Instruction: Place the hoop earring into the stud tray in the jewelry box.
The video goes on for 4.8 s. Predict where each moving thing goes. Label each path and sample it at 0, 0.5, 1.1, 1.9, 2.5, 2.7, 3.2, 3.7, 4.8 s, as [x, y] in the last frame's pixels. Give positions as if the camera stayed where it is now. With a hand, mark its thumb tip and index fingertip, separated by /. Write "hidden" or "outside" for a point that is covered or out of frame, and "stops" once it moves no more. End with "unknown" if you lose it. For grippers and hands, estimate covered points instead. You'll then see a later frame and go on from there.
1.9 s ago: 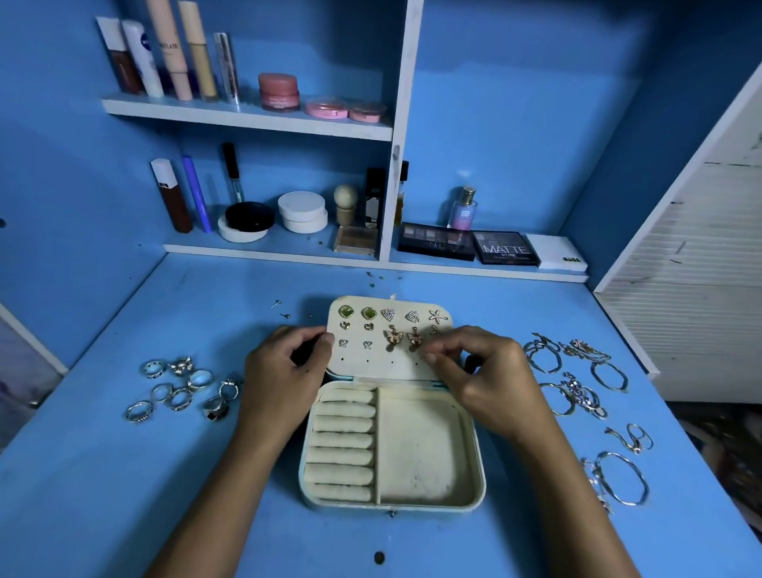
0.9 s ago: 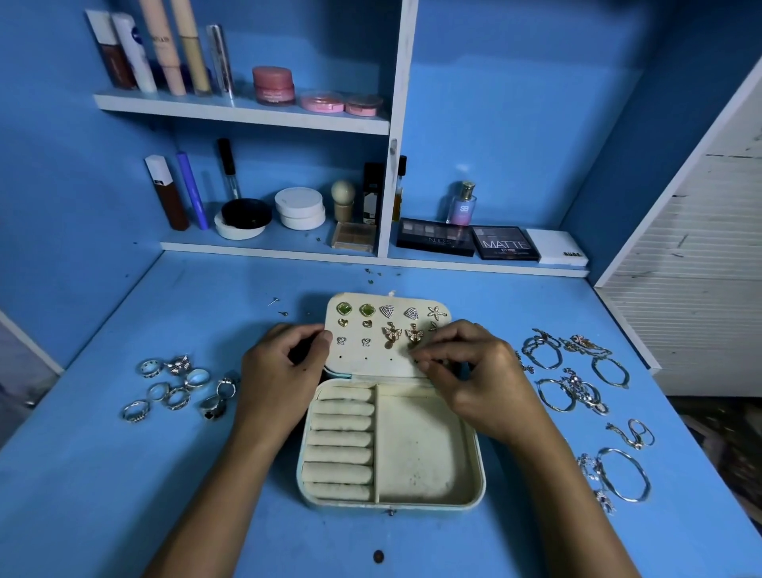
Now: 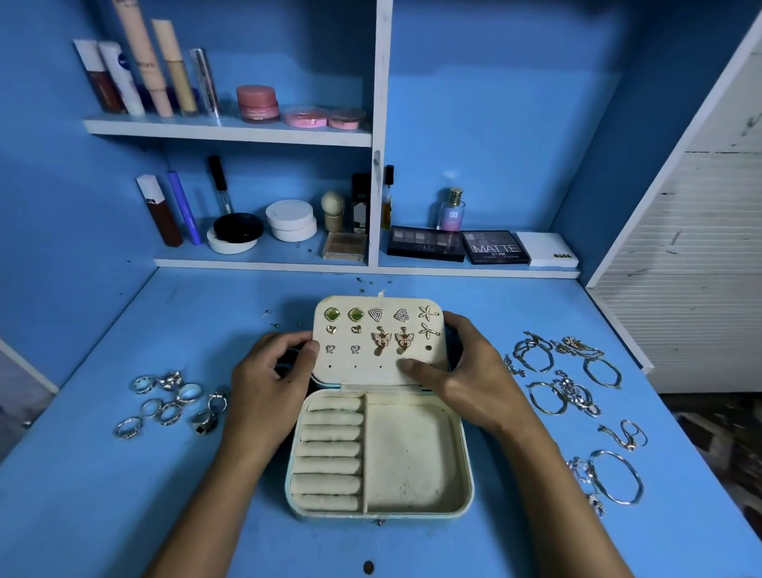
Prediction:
cream stud tray flap of the jewelry box: [379, 341] [379, 340] [380, 339] [381, 339] [380, 339] [382, 345] [383, 398] [378, 400] [374, 399]
left hand: [311, 345]/[317, 335] [313, 285]/[321, 281] [371, 280]/[375, 275] [370, 277]/[372, 281] [358, 257]/[354, 253] [350, 261]/[348, 258] [367, 289]/[362, 285] [390, 339]/[398, 336] [414, 376]/[419, 376]
right hand: [401, 365]/[427, 317] [404, 364]/[433, 314] [404, 363]/[435, 312] [404, 362]/[436, 311] [402, 367]/[447, 315] [405, 372]/[454, 329] [425, 402]/[455, 367] [438, 396]/[448, 386] [435, 400]/[440, 388]

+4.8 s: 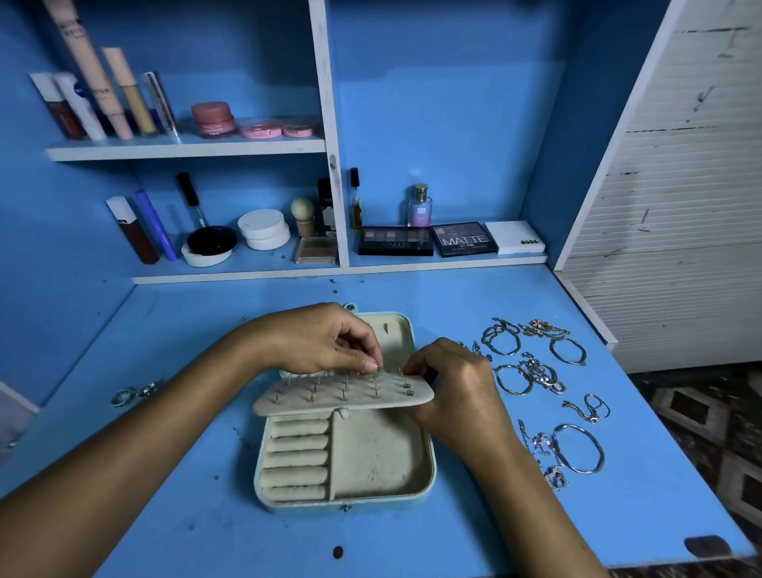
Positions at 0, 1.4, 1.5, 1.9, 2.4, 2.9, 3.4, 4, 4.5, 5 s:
cream stud tray flap of the jewelry box: [343, 393] [344, 388] [342, 388] [343, 386] [342, 388] [342, 388] [344, 378] [344, 353] [344, 337] [345, 334]
left hand: [378, 367]/[384, 368] [374, 365]/[383, 364] [374, 367]/[382, 366] [379, 370]/[383, 373] [373, 368]/[380, 372] [374, 371]/[379, 374] [359, 338]/[362, 350] [298, 312]/[307, 326] [266, 333]/[282, 343] [282, 351]/[285, 341]
right hand: [404, 390]/[406, 378] [394, 380]/[405, 377] [394, 379]/[405, 376] [387, 379]/[406, 375] [386, 382]/[407, 375] [388, 382]/[407, 376] [383, 382]/[413, 354] [367, 373]/[413, 330] [367, 366]/[406, 309] [374, 326]/[392, 312]

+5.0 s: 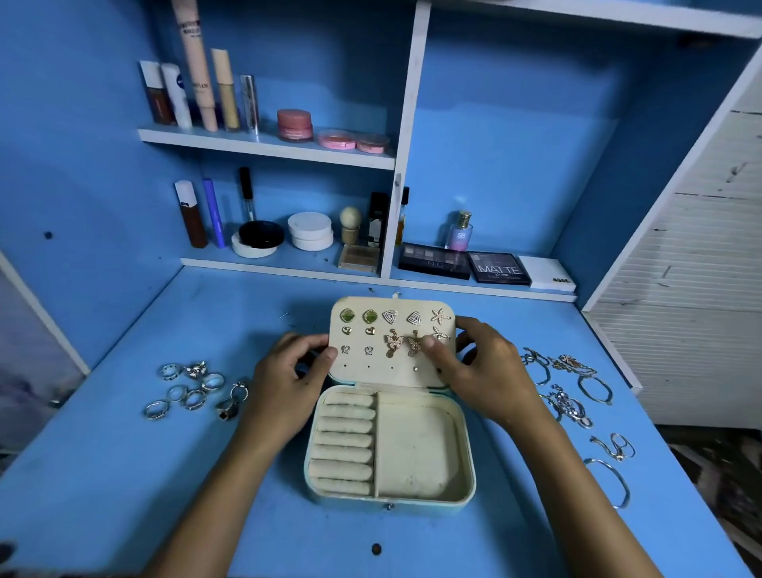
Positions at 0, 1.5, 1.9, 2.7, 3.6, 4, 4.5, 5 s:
cream stud tray flap of the jewelry box: [392, 342] [375, 352] [370, 352] [389, 348] stops
tiny silver stud earring: hidden [289, 326] [288, 327] [351, 292] [390, 361] [388, 365] stops
right hand: [426, 338]/[437, 327] [299, 313]/[298, 311] [292, 329]/[290, 326] [358, 295]/[354, 294] [403, 364]/[392, 358] [395, 366]/[395, 363] [398, 365]/[397, 364] [403, 368]/[398, 368]

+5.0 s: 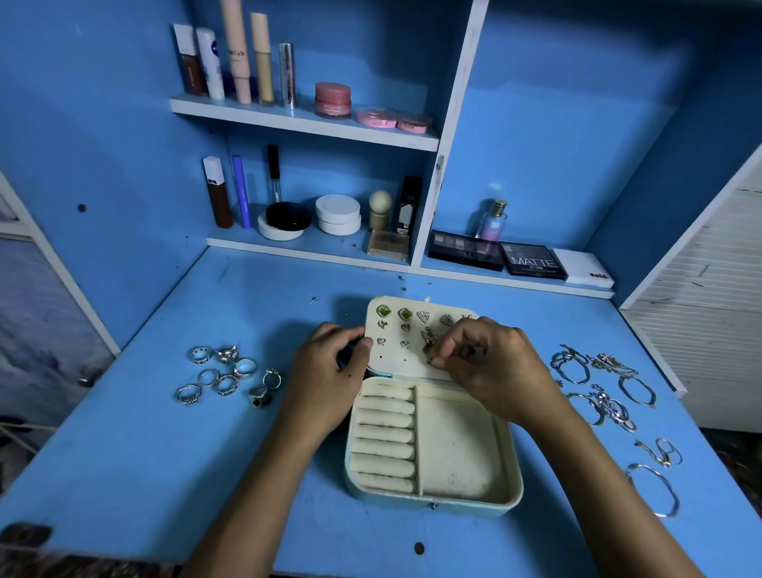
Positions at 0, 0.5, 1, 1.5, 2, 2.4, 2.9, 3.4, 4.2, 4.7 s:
cream stud tray flap of the jewelry box: [424, 340] [425, 339] [425, 339] [426, 338] [436, 332] [443, 354] [442, 395] [436, 398] stops
left hand: [364, 336]/[367, 329] [365, 336]/[368, 329] [365, 337]/[368, 329] [365, 337]/[366, 328] [369, 340]/[372, 333] [371, 358]/[370, 356] [344, 372]/[373, 368] [396, 297]/[397, 289] [396, 289]/[400, 292] [391, 283]/[394, 284]
right hand: [443, 362]/[442, 362] [438, 367]/[432, 364] [440, 372]/[431, 365] [437, 365]/[426, 361] [449, 383]/[436, 372] [454, 400]/[462, 383] [470, 401]/[467, 383] [487, 405]/[468, 376] [508, 400]/[460, 366] [527, 398]/[467, 366]

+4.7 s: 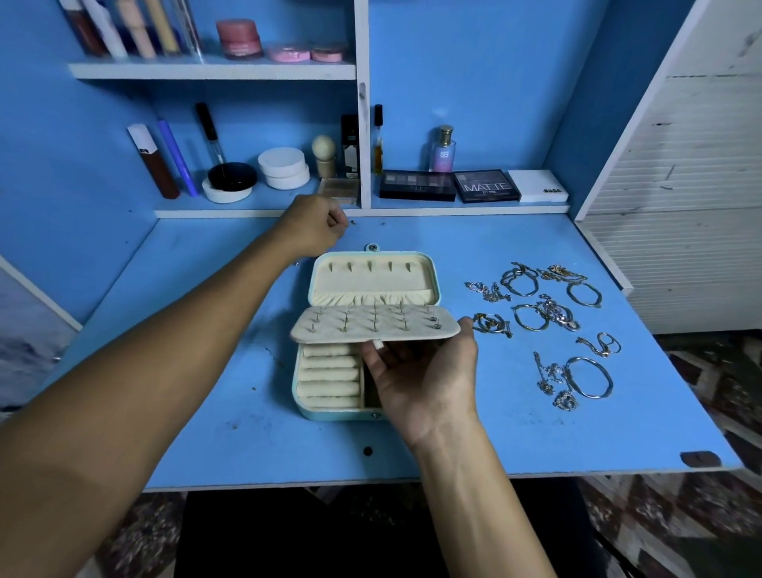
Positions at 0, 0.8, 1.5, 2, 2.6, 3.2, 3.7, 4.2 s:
left hand: [339, 227]/[343, 228] [367, 281]/[373, 276] [375, 300]/[381, 298] [375, 300]/[381, 299] [379, 308]/[385, 305] [378, 302]/[380, 306] [378, 300]/[382, 303] [366, 336]/[367, 305]
right hand: [461, 311]/[403, 290] [456, 298]/[398, 288] [455, 298]/[397, 290] [451, 298]/[398, 291] [453, 299]/[399, 290] stops

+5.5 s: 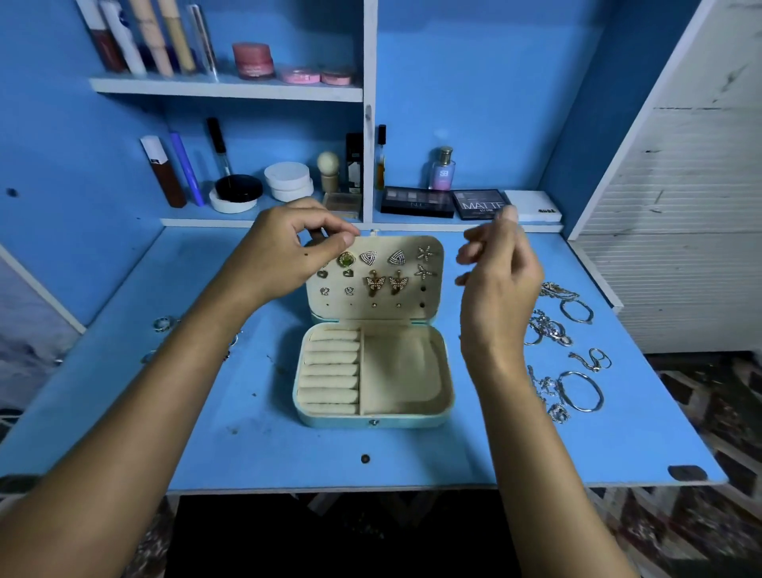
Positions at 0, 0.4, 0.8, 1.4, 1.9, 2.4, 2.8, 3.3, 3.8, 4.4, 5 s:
tiny silver stud earring: hidden hidden hidden [271, 265] [272, 267] [278, 265] [301, 256] [340, 290] [352, 301] stops
left hand: [348, 239]/[356, 234] [347, 246]/[352, 230] [346, 256]/[348, 242] [269, 255]/[269, 248] [270, 262]/[268, 262] [272, 263]/[275, 263] [295, 257]/[298, 254] [333, 297]/[338, 290] [345, 307]/[353, 297] [348, 299]/[359, 284] [356, 297]/[347, 276]
right hand: [508, 212]/[465, 246] [430, 229]/[407, 234] [428, 233]/[405, 249] [435, 238]/[409, 253] stops

